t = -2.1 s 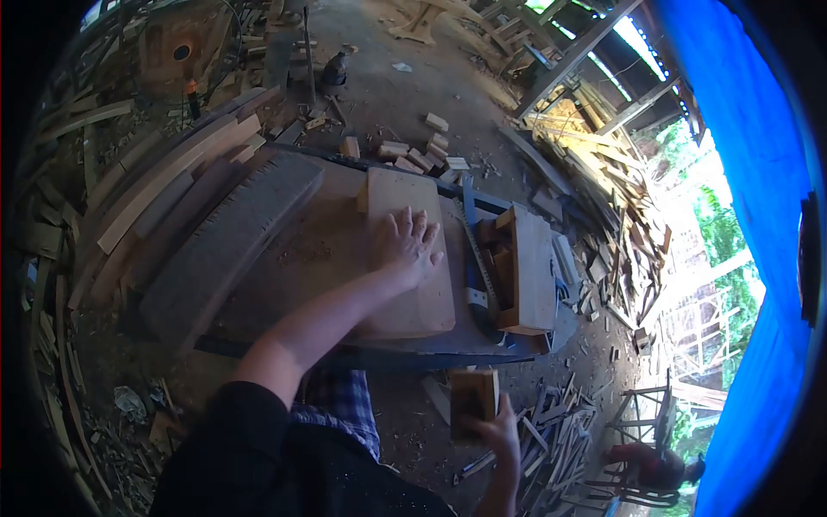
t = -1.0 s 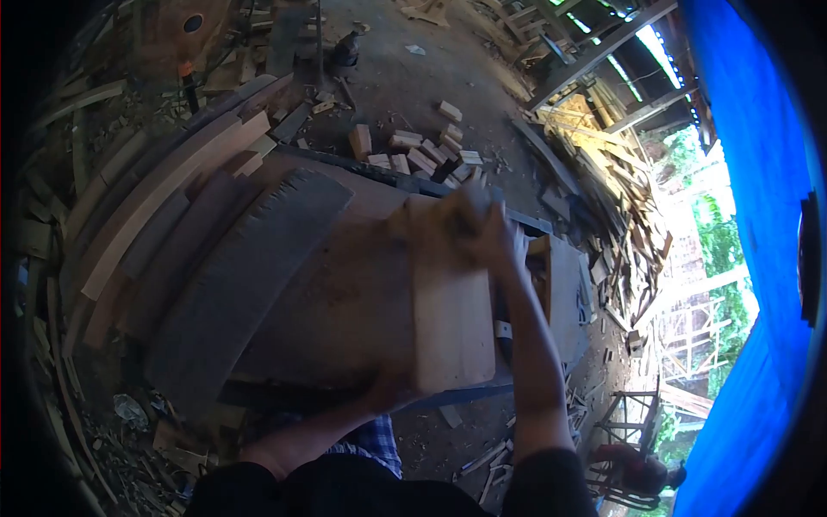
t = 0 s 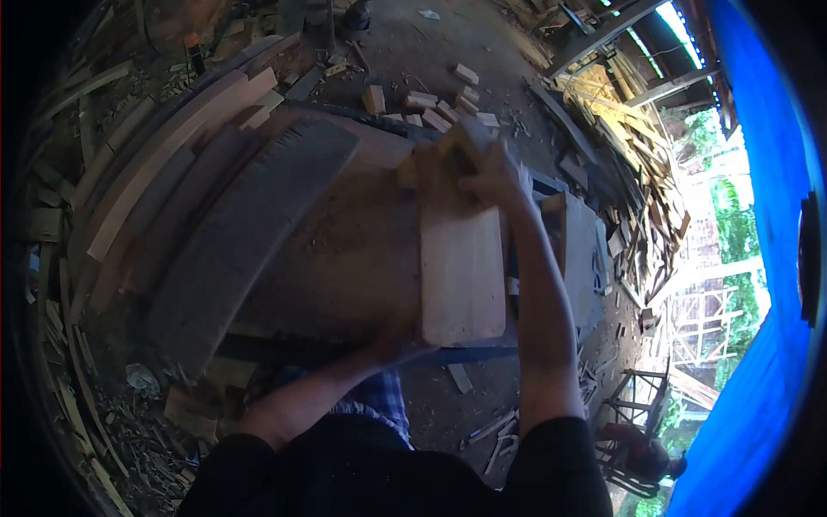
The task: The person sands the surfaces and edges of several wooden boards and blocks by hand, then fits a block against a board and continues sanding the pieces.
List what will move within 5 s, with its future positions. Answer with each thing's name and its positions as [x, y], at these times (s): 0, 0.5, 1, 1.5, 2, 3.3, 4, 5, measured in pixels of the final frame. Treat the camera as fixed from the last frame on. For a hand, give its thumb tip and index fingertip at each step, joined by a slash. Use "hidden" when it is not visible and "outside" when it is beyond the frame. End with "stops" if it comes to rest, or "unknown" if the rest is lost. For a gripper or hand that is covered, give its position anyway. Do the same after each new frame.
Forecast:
small wooden stool with rounded-corner top and two block legs: [461, 248] [462, 249] [456, 234] [461, 250] [458, 245] [458, 257] [480, 247] [509, 277]
wooden sanding block: [465, 155] [446, 166] [445, 312] [442, 179] [433, 137] [425, 169] [510, 412] [554, 334]
left hand: [446, 344]/[448, 316] [439, 345]/[442, 314] [446, 341]/[440, 311] [440, 343]/[434, 316] [442, 344]/[436, 319] [438, 341]/[427, 317] [457, 339]/[462, 299] [479, 367]/[470, 329]
right hand: [462, 181]/[494, 147] [441, 190]/[478, 157] [438, 344]/[482, 304] [431, 217]/[467, 180] [429, 166]/[460, 129] [418, 196]/[446, 160] [493, 429]/[525, 407] [535, 361]/[572, 346]

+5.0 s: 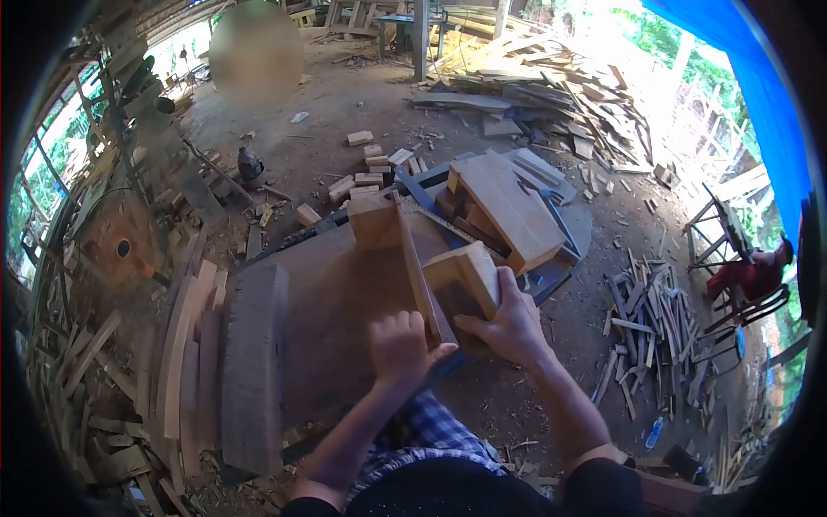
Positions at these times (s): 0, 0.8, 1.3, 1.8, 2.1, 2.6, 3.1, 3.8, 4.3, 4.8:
small wooden stool with rounded-corner top and two block legs: [413, 271] [406, 255] [407, 264] [409, 270] [407, 272] [407, 269] [404, 273] [405, 270] [408, 277] [421, 277]
wooden sanding block: [463, 284] [424, 285] [395, 175] [400, 213] [379, 173] [398, 214] [410, 233] [397, 199] [508, 348] [466, 296]
left hand: [452, 351]/[416, 329] [444, 342]/[418, 325] [443, 342]/[416, 330] [444, 341]/[417, 327] [444, 341]/[417, 328] [445, 339]/[416, 326] [446, 339]/[418, 325] [446, 339]/[417, 326] [455, 341]/[417, 293] [449, 347]/[436, 309]
right hand: [460, 316]/[497, 278] [438, 306]/[446, 264] [398, 195]/[409, 160] [410, 237]/[418, 198] [382, 194]/[394, 162] [400, 237]/[420, 201] [414, 268]/[433, 221] [399, 224]/[413, 182] [501, 370]/[529, 341] [468, 323]/[481, 297]

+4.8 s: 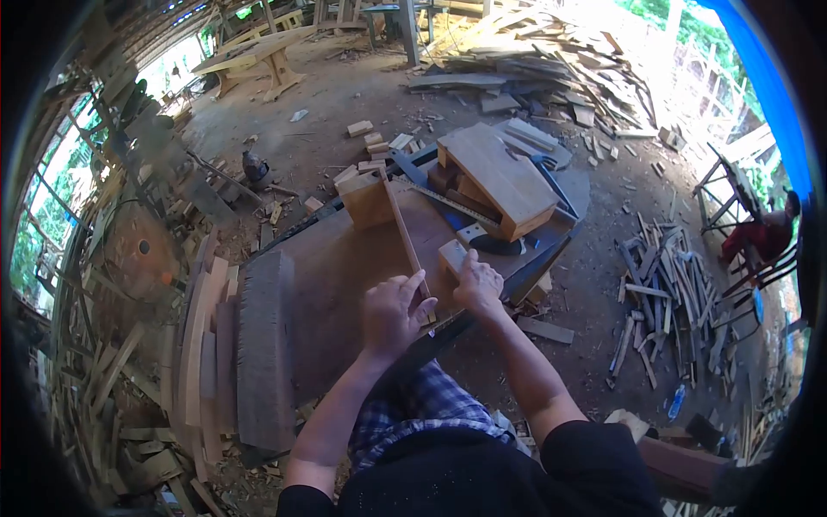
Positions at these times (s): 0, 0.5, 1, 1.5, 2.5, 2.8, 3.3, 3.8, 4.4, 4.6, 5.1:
small wooden stool with rounded-corner top and two block legs: [403, 243] [405, 234] [401, 246] [405, 244] [391, 260] [387, 261] [390, 259] [397, 254] [400, 244] [401, 253] [397, 259]
left hand: [437, 308]/[420, 272] [418, 252]/[409, 228] [392, 191]/[383, 168] [400, 199]/[386, 171] [375, 173]/[372, 177] [367, 172]/[369, 179] [368, 179]/[365, 176] [354, 222]/[345, 198] [369, 256]/[369, 239] [392, 250]/[408, 229] [398, 234]/[399, 237]

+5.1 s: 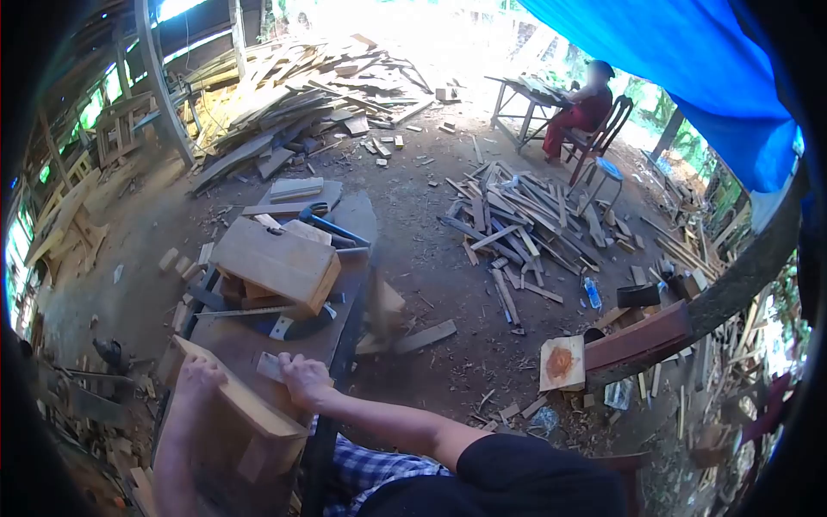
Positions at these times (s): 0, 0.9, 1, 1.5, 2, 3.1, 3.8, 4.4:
small wooden stool with rounded-corner top and two block legs: [235, 398] [197, 409] [195, 414] [203, 427] [206, 431] [211, 434] stops
left hand: [219, 380]/[222, 381] [184, 417]/[184, 418] [188, 420]/[187, 420] [200, 432]/[193, 419] [192, 390]/[182, 375] [199, 397]/[194, 395] [201, 395]/[188, 387] [203, 441]/[196, 436]

